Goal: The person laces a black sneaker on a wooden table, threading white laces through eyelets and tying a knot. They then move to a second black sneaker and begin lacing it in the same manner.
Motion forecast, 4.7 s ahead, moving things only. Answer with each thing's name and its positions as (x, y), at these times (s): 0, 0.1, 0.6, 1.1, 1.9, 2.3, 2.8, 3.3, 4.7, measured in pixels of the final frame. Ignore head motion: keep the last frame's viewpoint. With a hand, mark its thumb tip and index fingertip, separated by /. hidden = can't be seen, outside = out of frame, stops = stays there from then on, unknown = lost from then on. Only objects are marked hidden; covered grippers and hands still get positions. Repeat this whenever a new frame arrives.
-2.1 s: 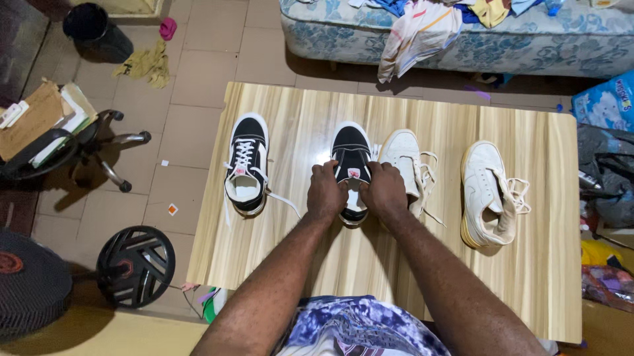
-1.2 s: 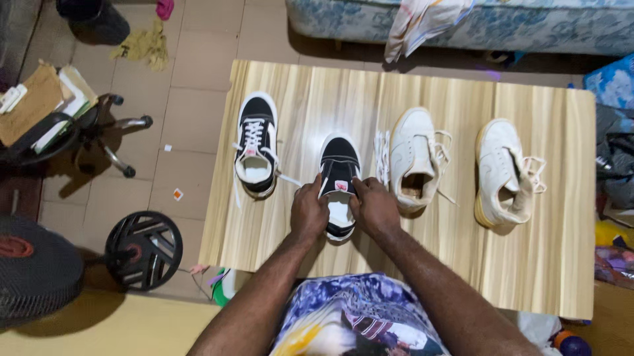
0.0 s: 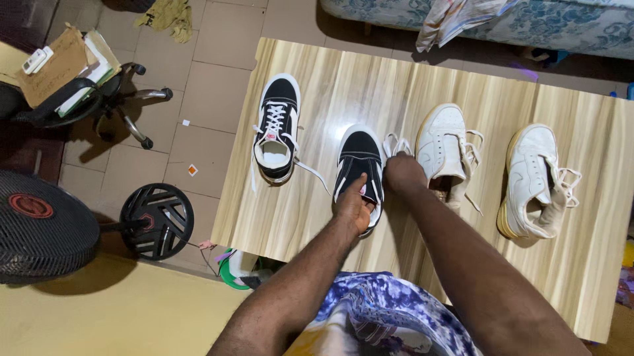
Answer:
black sneaker with white sole: (358, 178) (358, 177) (364, 179) (370, 189) (370, 189) (370, 189) (370, 189) (370, 189) (364, 186)
white shoelace: (396, 148) (394, 147) (418, 183) (415, 203) (415, 186) (439, 194) (449, 186) (501, 214) (468, 202)
left hand: (364, 176)/(368, 179) (364, 177)/(369, 180) (365, 180)/(372, 186) (393, 172)/(401, 180) (322, 139)/(335, 139) (250, 134)/(257, 128) (310, 147)/(319, 144) (406, 190)/(412, 172) (380, 192)/(382, 192)
right hand: (389, 172)/(392, 167) (390, 170)/(390, 166) (417, 174)/(412, 166) (411, 191)/(408, 168) (484, 176)/(480, 157) (591, 181)/(605, 168) (597, 193)/(600, 182) (404, 204)/(399, 193) (380, 173)/(383, 179)

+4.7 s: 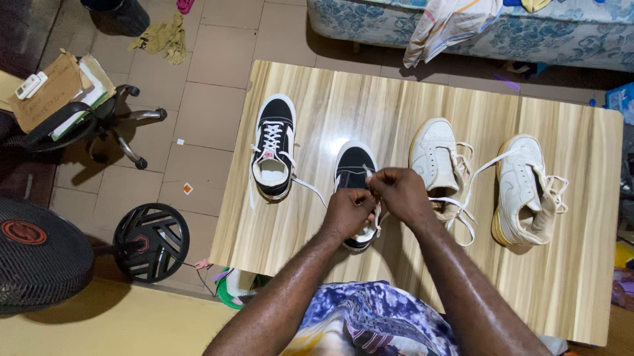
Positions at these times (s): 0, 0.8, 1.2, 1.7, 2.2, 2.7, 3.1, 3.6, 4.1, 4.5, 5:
white shoelace: (451, 202) (459, 195) (458, 196) (459, 197) (460, 197) (458, 198) (458, 196) (457, 195) (459, 197) (458, 198) (438, 203)
left hand: (371, 198)/(373, 199) (345, 183)/(334, 175) (344, 184)/(333, 174) (344, 185)/(333, 174) (344, 185)/(334, 173) (343, 184)/(333, 176) (344, 185)/(331, 176) (344, 186)/(332, 182) (345, 186)/(332, 180) (341, 183)/(335, 177) (332, 178)/(334, 175)
right hand: (370, 180)/(374, 186) (344, 168)/(349, 166) (340, 166)/(349, 165) (336, 168)/(348, 162) (336, 167)/(348, 166) (336, 171)/(347, 172) (343, 167)/(348, 168) (343, 173)/(346, 169) (340, 174)/(344, 171) (352, 170)/(338, 159) (339, 185)/(341, 178)

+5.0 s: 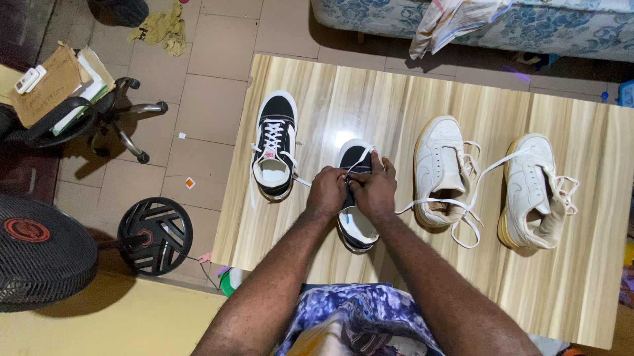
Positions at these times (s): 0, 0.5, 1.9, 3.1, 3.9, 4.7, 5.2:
white shoelace: (452, 203) (450, 203) (445, 202) (384, 204) (383, 183) (405, 167) (364, 174)
left hand: (343, 176)/(345, 173) (352, 185)/(344, 177) (354, 183)/(342, 167) (350, 176)/(349, 165) (370, 167)/(371, 159) (347, 143)/(348, 139) (312, 122)/(293, 87)
right hand: (350, 184)/(352, 176) (350, 186)/(354, 178) (355, 187)/(361, 183) (460, 327)/(458, 328) (405, 186)/(401, 184) outside/(616, 205) (494, 152)/(475, 125)

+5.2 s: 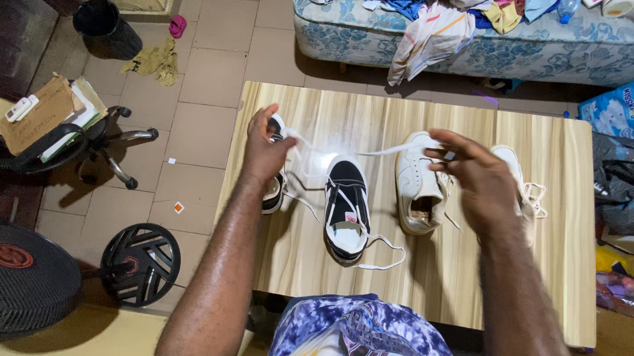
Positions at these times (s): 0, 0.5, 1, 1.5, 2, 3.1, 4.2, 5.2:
black sneaker with white sole: (347, 210) (352, 207) (352, 208) (352, 207) (352, 207) (350, 207) (336, 218) (351, 208)
white shoelace: (347, 183) (360, 187) (363, 193) (362, 195) (361, 195) (360, 196) (343, 213) (351, 202)
left hand: (298, 137)/(279, 105) (364, 196)/(358, 188) (357, 197)/(358, 193) (357, 194)/(359, 193) (358, 194)/(359, 190) (355, 192)/(354, 189) (339, 235)/(343, 239) (274, 305)/(267, 304)
right hand: (460, 159)/(442, 136) (383, 180)/(375, 171) (370, 188)/(369, 184) (368, 187)/(364, 185) (361, 177)/(358, 183) (361, 186)/(361, 186) (337, 202)/(361, 141) (367, 185)/(384, 144)

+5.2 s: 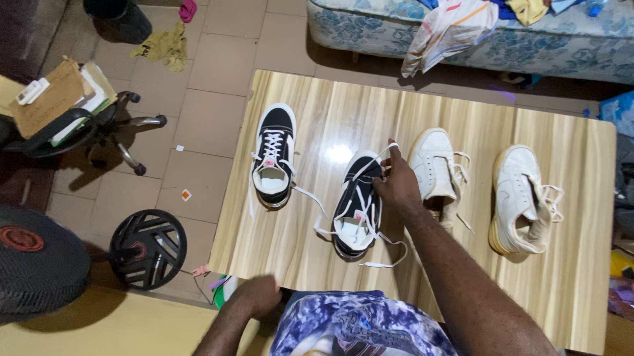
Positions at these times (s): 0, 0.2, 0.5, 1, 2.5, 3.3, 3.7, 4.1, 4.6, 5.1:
white shoelace: (359, 198) (361, 194) (372, 190) (366, 192) (365, 194) (361, 236) (368, 241) (364, 210) (361, 208) (371, 226)
left hand: (278, 298)/(271, 297) (323, 228)/(315, 219) (365, 187)/(359, 167) (355, 174)/(354, 170) (352, 208)/(349, 185) (355, 203)/(351, 177) (361, 191)/(354, 171) (359, 201)/(346, 175) (358, 209)/(345, 185) (359, 216)/(357, 188)
right hand: (376, 181)/(395, 140) (388, 173)/(404, 147) (398, 175)/(418, 160) (381, 186)/(389, 187) (366, 223)/(360, 207) (351, 309)/(349, 307) (368, 263)/(367, 261) (363, 215)/(371, 212) (361, 220)/(368, 218) (376, 235)/(390, 228)

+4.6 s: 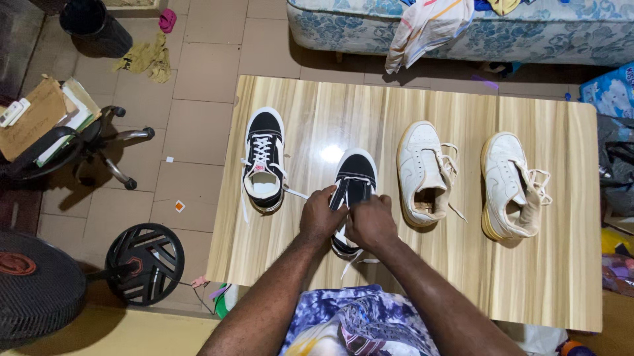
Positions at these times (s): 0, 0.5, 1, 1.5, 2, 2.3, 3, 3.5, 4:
white shoelace: (349, 208) (360, 225) (357, 228) (358, 237) (386, 203) (396, 185) (325, 181) (234, 224) (234, 220)
left hand: (346, 209)/(332, 187) (347, 216)/(343, 189) (349, 221)/(350, 190) (357, 222)/(358, 212) (375, 212)/(382, 204) (387, 215)/(391, 206) (288, 196)/(309, 190) (161, 216)/(194, 244) (216, 236)/(228, 223)
right hand: (350, 220)/(357, 218) (365, 234)/(379, 225) (355, 251)/(359, 256) (357, 259)/(364, 260) (404, 220)/(386, 219) (436, 180)/(415, 173) (330, 204)/(317, 178) (247, 249)/(272, 247) (238, 221)/(268, 228)

